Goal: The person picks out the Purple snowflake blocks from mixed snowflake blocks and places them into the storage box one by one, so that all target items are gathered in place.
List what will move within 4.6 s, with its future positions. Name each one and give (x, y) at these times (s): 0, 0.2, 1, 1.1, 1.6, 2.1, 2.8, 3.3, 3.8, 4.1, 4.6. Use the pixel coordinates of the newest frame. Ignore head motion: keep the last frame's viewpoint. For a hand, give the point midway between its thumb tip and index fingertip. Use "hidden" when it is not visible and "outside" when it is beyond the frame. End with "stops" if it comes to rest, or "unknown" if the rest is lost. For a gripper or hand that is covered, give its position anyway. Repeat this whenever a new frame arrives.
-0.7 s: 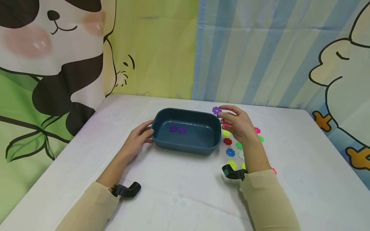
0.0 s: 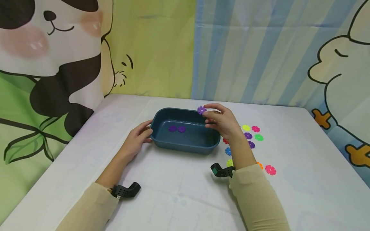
purple snowflake block: (202, 110) (198, 112) (189, 123) (189, 124) (192, 129) stops
right hand: (203, 109) (199, 110) (189, 122) (189, 123) (192, 128) (193, 128) (196, 119) (200, 119) (207, 118) (212, 119) (226, 123)

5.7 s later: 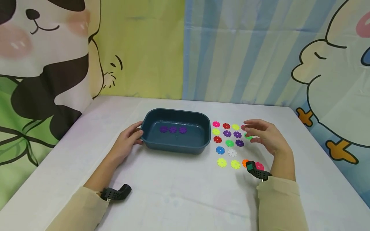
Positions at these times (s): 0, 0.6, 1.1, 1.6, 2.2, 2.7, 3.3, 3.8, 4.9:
purple snowflake block: (239, 143) (239, 143) (239, 142) (240, 142) (241, 141) (243, 139) (246, 126) (251, 116) (220, 119)
right hand: (244, 125) (242, 138) (239, 143) (241, 143) (243, 141) (243, 136) (248, 124) (252, 114) (221, 117)

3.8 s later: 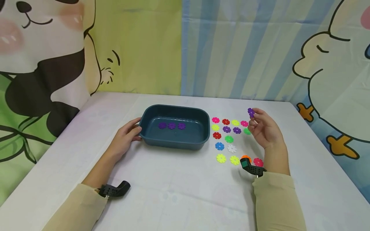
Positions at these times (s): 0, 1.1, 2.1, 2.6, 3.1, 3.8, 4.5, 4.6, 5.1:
purple snowflake block: (251, 112) (219, 115) (193, 117) (179, 119) (168, 125) (163, 126) (162, 138) stops
right hand: (252, 110) (220, 113) (194, 114) (179, 117) (168, 122) (165, 128) (182, 118) (186, 118) (202, 116)

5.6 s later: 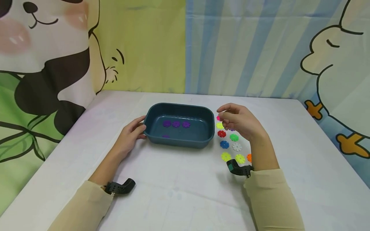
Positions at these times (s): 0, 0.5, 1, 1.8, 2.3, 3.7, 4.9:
purple snowflake block: (242, 129) (242, 129) (242, 129) (242, 129) (242, 129) (243, 129) (245, 121)
right hand: (217, 113) (232, 112) (240, 112) (248, 120) (246, 126) (243, 129) (246, 120)

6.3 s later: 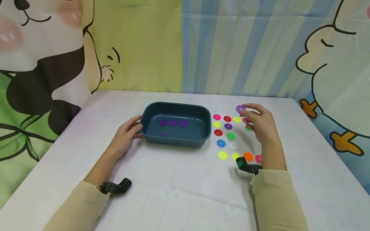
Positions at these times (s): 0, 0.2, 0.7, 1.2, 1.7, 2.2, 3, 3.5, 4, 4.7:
purple snowflake block: (241, 109) (239, 107) (233, 106) (227, 106) (214, 107) (202, 110) (185, 112) (176, 116) (172, 125) (172, 132)
right hand: (241, 106) (240, 105) (233, 105) (227, 105) (214, 106) (202, 109) (185, 111) (175, 116) (171, 125) (171, 131)

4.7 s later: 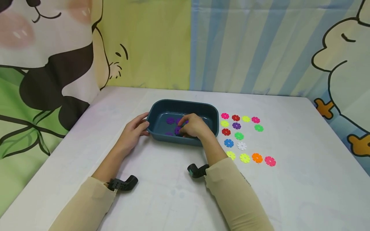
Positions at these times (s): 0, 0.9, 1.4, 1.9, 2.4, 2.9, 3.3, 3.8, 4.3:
right hand: (178, 129) (176, 121) (179, 113) (189, 112) (202, 104) (218, 98) (230, 97) (241, 98) (246, 103)

